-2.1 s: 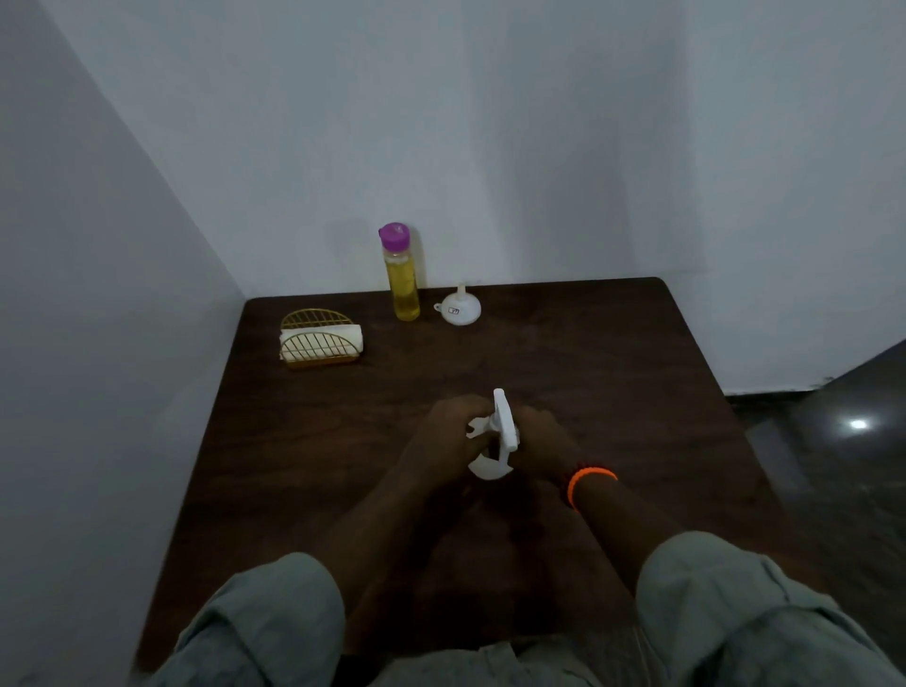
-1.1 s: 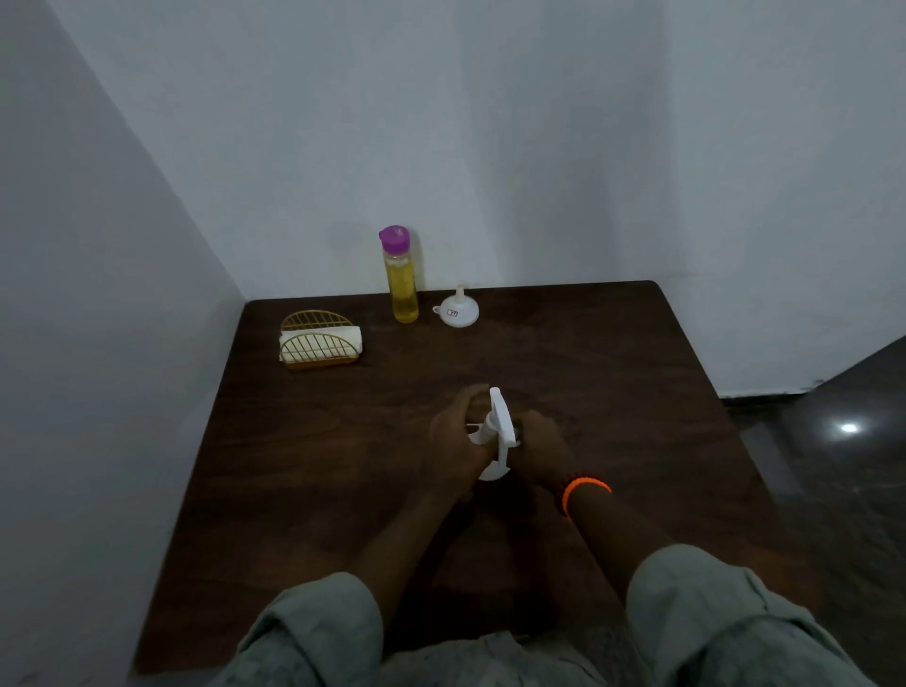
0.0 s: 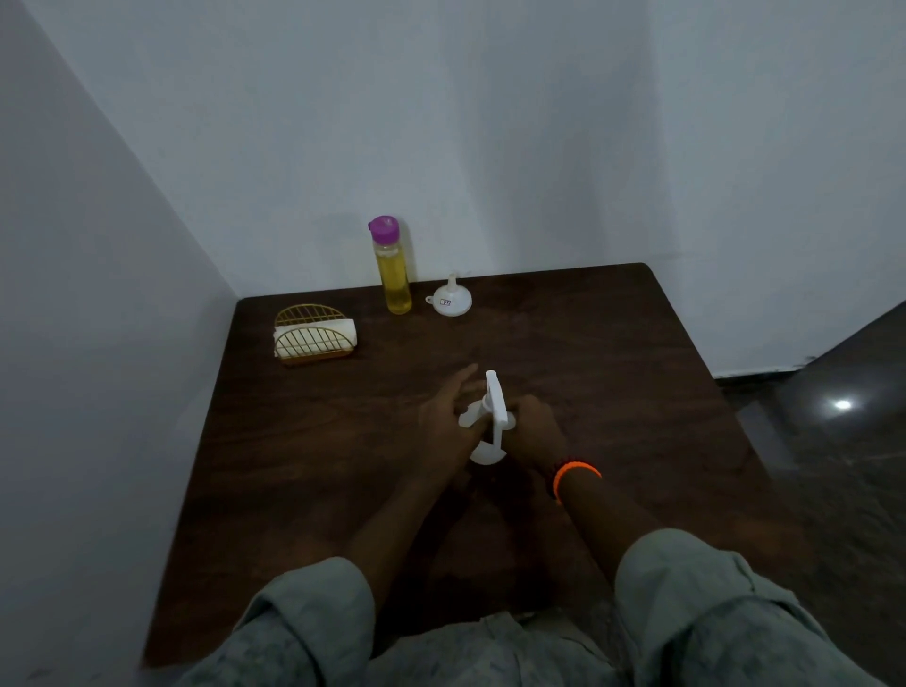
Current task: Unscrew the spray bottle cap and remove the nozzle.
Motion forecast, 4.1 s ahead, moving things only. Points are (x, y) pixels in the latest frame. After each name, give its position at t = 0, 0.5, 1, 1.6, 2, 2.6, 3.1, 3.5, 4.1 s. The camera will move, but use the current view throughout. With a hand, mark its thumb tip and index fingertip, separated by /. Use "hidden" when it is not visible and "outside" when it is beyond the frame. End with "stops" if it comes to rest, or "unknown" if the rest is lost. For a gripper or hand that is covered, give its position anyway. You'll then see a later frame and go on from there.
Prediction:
white trigger spray nozzle with tube: (495, 405) (494, 403) (491, 389) (477, 326) (389, 337) (351, 364) (347, 350) (326, 419) (332, 471)

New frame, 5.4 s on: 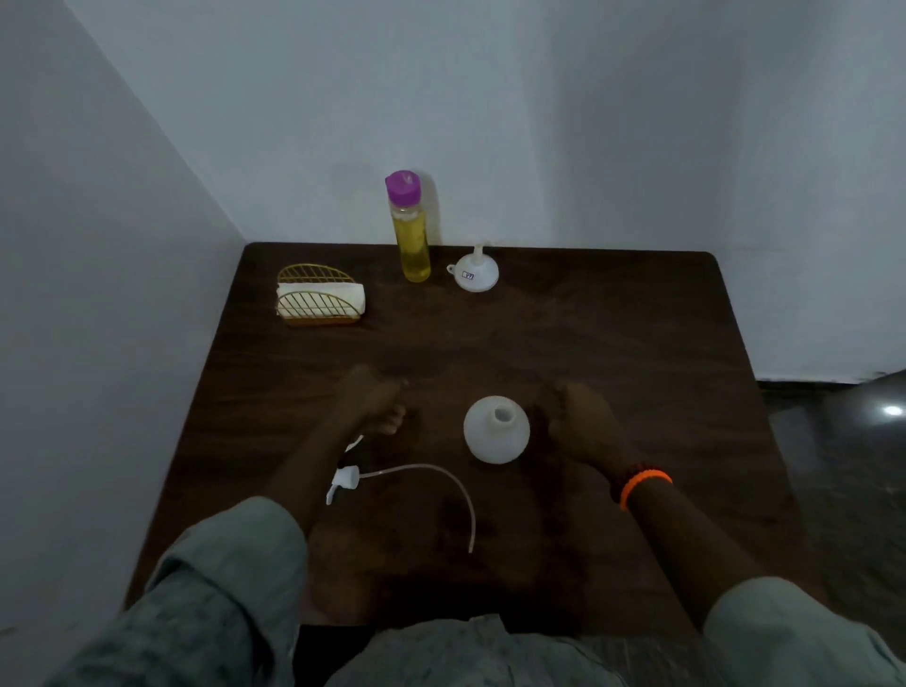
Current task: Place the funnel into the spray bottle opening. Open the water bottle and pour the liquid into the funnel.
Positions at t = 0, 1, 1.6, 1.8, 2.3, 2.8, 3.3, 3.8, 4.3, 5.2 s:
white plastic funnel: (476, 271) (484, 263) (507, 279) (517, 297) (527, 336) (514, 375) (504, 400) stops
left hand: (403, 385)/(400, 406) (467, 275)/(459, 268) (484, 295)/(480, 281) (481, 280)/(477, 294) (500, 303)/(493, 315) (482, 364)/(483, 364) (478, 398)/(474, 394) (461, 372)/(462, 381) (410, 288)/(408, 292) (429, 199)/(406, 170)
right hand: (561, 421)/(559, 392) (505, 271)/(508, 272) (538, 269)/(532, 272) (551, 288)/(544, 289) (558, 318)/(558, 314) (548, 366)/(554, 350) (539, 392)/(543, 377) (562, 356)/(554, 364) (497, 283)/(503, 277) (408, 236)/(414, 219)

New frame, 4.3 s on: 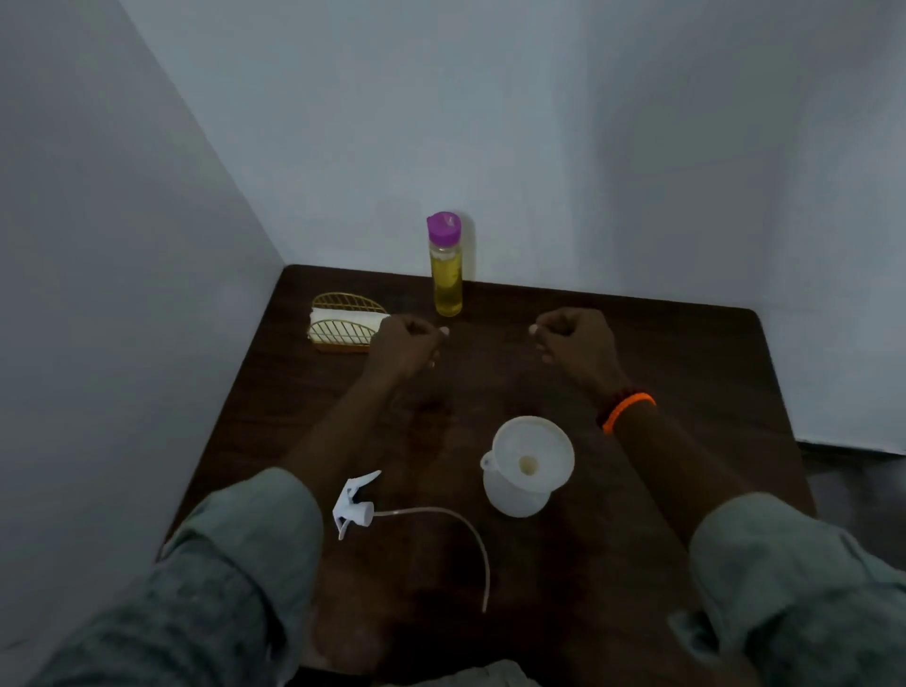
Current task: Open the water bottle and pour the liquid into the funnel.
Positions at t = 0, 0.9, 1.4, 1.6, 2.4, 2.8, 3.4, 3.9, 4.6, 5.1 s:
clear water bottle: (446, 278) (457, 286) (495, 292) (495, 310) (501, 342) (512, 337) (514, 329) (529, 342) (577, 360) (622, 418)
purple bottle cap: (444, 228) (454, 229) (497, 214) (507, 224) (505, 261) (524, 256) (431, 267) (435, 430) hidden hidden
left hand: (444, 329)/(441, 333) (471, 244)/(450, 213) (481, 242)/(463, 214) (504, 252)/(467, 186) (559, 288)/(527, 210) (530, 287)/(504, 216) (457, 284)/(432, 238) (444, 452)/(436, 411) (463, 429)/(469, 443) (502, 454)/(508, 456)
right hand: (531, 331)/(537, 325) (446, 276)/(452, 260) (469, 280)/(491, 254) (469, 298)/(495, 263) (471, 344)/(499, 307) (487, 337)/(509, 298) (492, 341)/(511, 306) (508, 354)/(524, 317) (555, 377)/(573, 337) (599, 441)/(619, 397)

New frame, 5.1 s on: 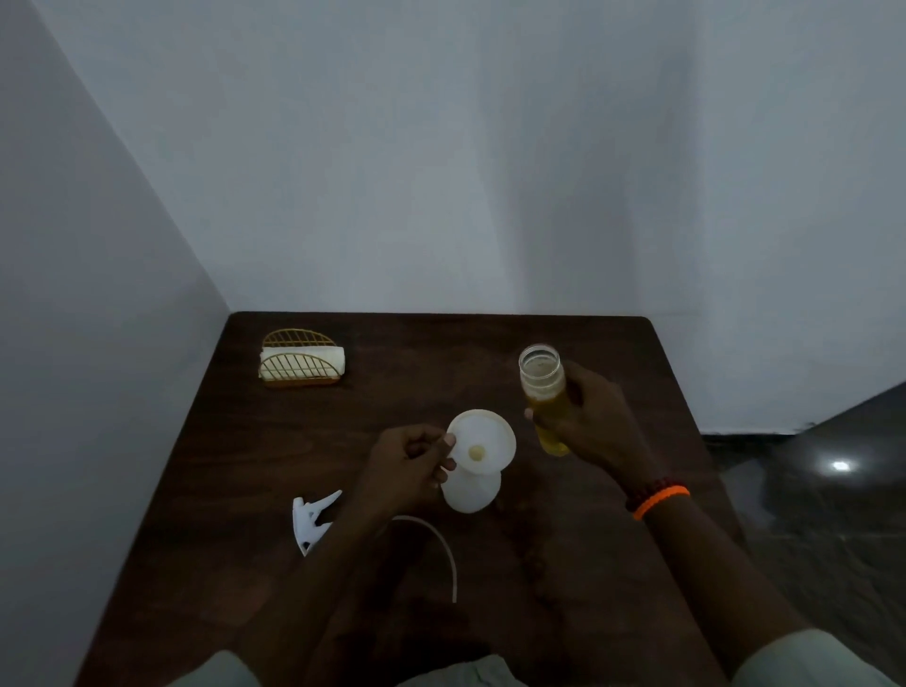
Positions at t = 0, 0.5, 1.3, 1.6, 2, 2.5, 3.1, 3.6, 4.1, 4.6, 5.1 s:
clear water bottle: (546, 399) (539, 424) (553, 420) (553, 418) (554, 416) (555, 413) stops
right hand: (528, 414)/(539, 377) (530, 450)/(531, 386) (537, 442)/(521, 384) stops

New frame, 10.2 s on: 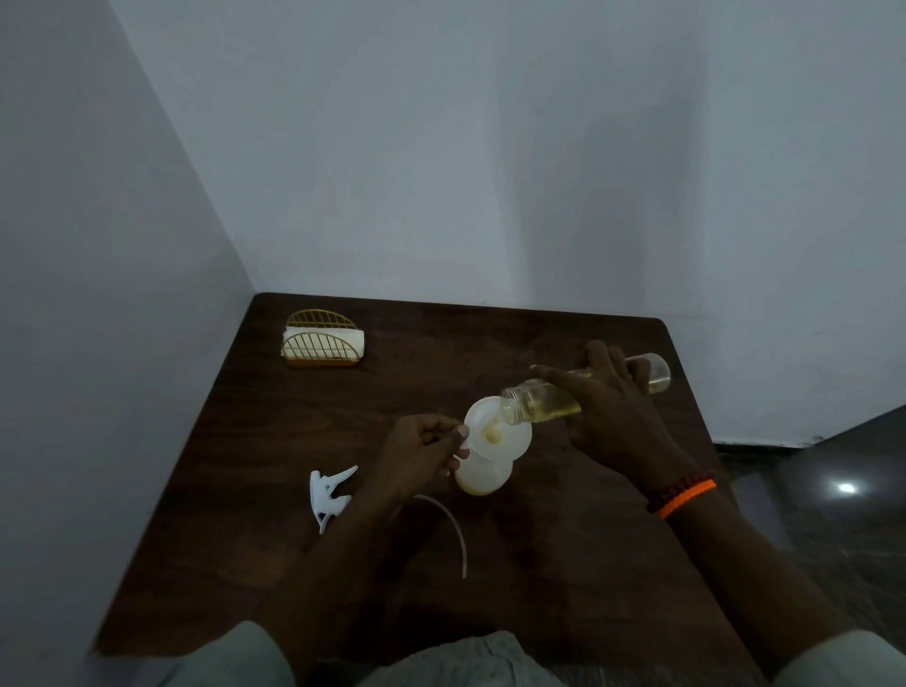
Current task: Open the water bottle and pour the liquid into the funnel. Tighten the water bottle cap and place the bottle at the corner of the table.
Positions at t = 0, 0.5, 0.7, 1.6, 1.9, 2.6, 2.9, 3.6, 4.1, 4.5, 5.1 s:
clear water bottle: (583, 390) (586, 388) (585, 388) (558, 409) (563, 415) (570, 425) (574, 419) (577, 447) (581, 452) stops
purple bottle cap: hidden hidden hidden (411, 429) (412, 429) (444, 365) (546, 336) (586, 400) (591, 405) (599, 401) (602, 407)
left hand: (463, 427)/(468, 431) (451, 413)/(461, 434) (422, 411)/(427, 421) (418, 440)/(402, 411) (420, 440)/(404, 409) (462, 383)/(448, 348) (562, 358)/(547, 319) (600, 427)/(593, 373) (622, 428)/(620, 380) (599, 414)/(602, 365) (600, 429)/(620, 381)
right hand: (564, 424)/(542, 366) (562, 419)/(544, 363) (565, 423)/(543, 363) (549, 436)/(553, 377) (546, 444)/(558, 394) (550, 443)/(567, 402) (556, 436)/(572, 393) (559, 448)/(575, 410) (559, 453)/(576, 414) (568, 445)/(585, 407) (567, 449)/(585, 412)

